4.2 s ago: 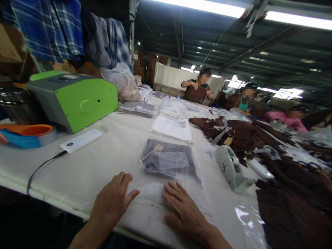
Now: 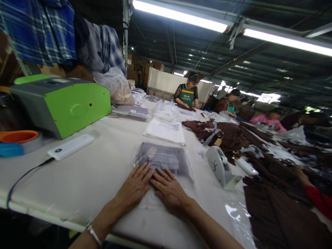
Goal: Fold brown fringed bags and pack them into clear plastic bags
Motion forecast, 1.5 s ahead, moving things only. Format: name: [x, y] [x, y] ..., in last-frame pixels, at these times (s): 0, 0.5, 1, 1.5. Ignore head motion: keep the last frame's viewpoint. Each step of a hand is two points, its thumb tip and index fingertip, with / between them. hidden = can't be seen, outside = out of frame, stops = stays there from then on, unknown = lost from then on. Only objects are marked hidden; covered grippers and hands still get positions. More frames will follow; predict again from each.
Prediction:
left hand: [147, 180]/[155, 169] [146, 189]/[148, 189] [152, 205]/[156, 191] [152, 184]/[158, 184]
right hand: [157, 191]/[150, 180] [157, 194]/[154, 191] [155, 217]/[155, 190] [163, 200]/[160, 185]

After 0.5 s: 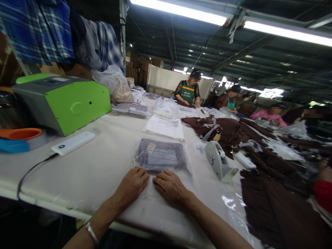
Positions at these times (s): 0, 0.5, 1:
left hand: [145, 182]/[147, 182] [151, 197]/[155, 184] [151, 178]/[156, 178]
right hand: [156, 187]/[153, 184] [154, 207]/[153, 183] [162, 192]/[159, 178]

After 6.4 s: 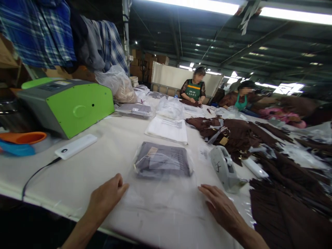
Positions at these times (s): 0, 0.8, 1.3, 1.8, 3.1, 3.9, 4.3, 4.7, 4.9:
clear plastic bag with folded brown bag inside: [161, 169] [162, 169] [163, 167] [164, 162] [160, 163] [159, 163] [162, 161] [162, 164] [161, 166]
left hand: [124, 182]/[119, 187] [112, 193]/[120, 179] [125, 179]/[129, 177] [132, 156]/[131, 161] [167, 186]/[174, 172] [166, 183]/[172, 172] [171, 188]/[174, 172] [174, 192]/[174, 172] [168, 189]/[173, 172]
right hand: [209, 198]/[198, 190] [207, 207]/[195, 198] [200, 190]/[198, 190] [196, 167]/[196, 177] [200, 179]/[201, 183] [246, 170]/[245, 175] [244, 190]/[249, 199] [201, 179]/[200, 181] [180, 170]/[178, 167]

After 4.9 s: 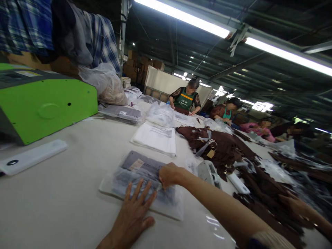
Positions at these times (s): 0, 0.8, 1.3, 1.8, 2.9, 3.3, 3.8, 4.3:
left hand: [149, 214]/[157, 193] [155, 218]/[157, 193] [152, 211]/[157, 193] [153, 216]/[157, 194] [154, 220]/[155, 192] [153, 213]/[156, 193] [118, 176]/[114, 164] [124, 174]/[126, 166]
right hand: [165, 190]/[163, 186] [207, 165]/[207, 164] [222, 186]/[223, 191] unknown

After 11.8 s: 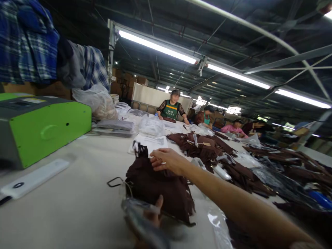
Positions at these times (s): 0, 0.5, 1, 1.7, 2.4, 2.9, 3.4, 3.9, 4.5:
brown fringed bag with gold zipper: [158, 187] [149, 194] [147, 186] [146, 193] [142, 182] [140, 177] [144, 179] [150, 166] [150, 192]
left hand: [166, 193]/[166, 192] [150, 203]/[148, 196] [146, 190]/[147, 209] [166, 220]/[167, 234] [140, 204]/[141, 182] [133, 185]/[141, 176] [138, 174]/[140, 171] [127, 155]/[128, 155] [113, 205]/[126, 197]
right hand: [154, 152]/[154, 156] [176, 213]/[175, 192] unknown

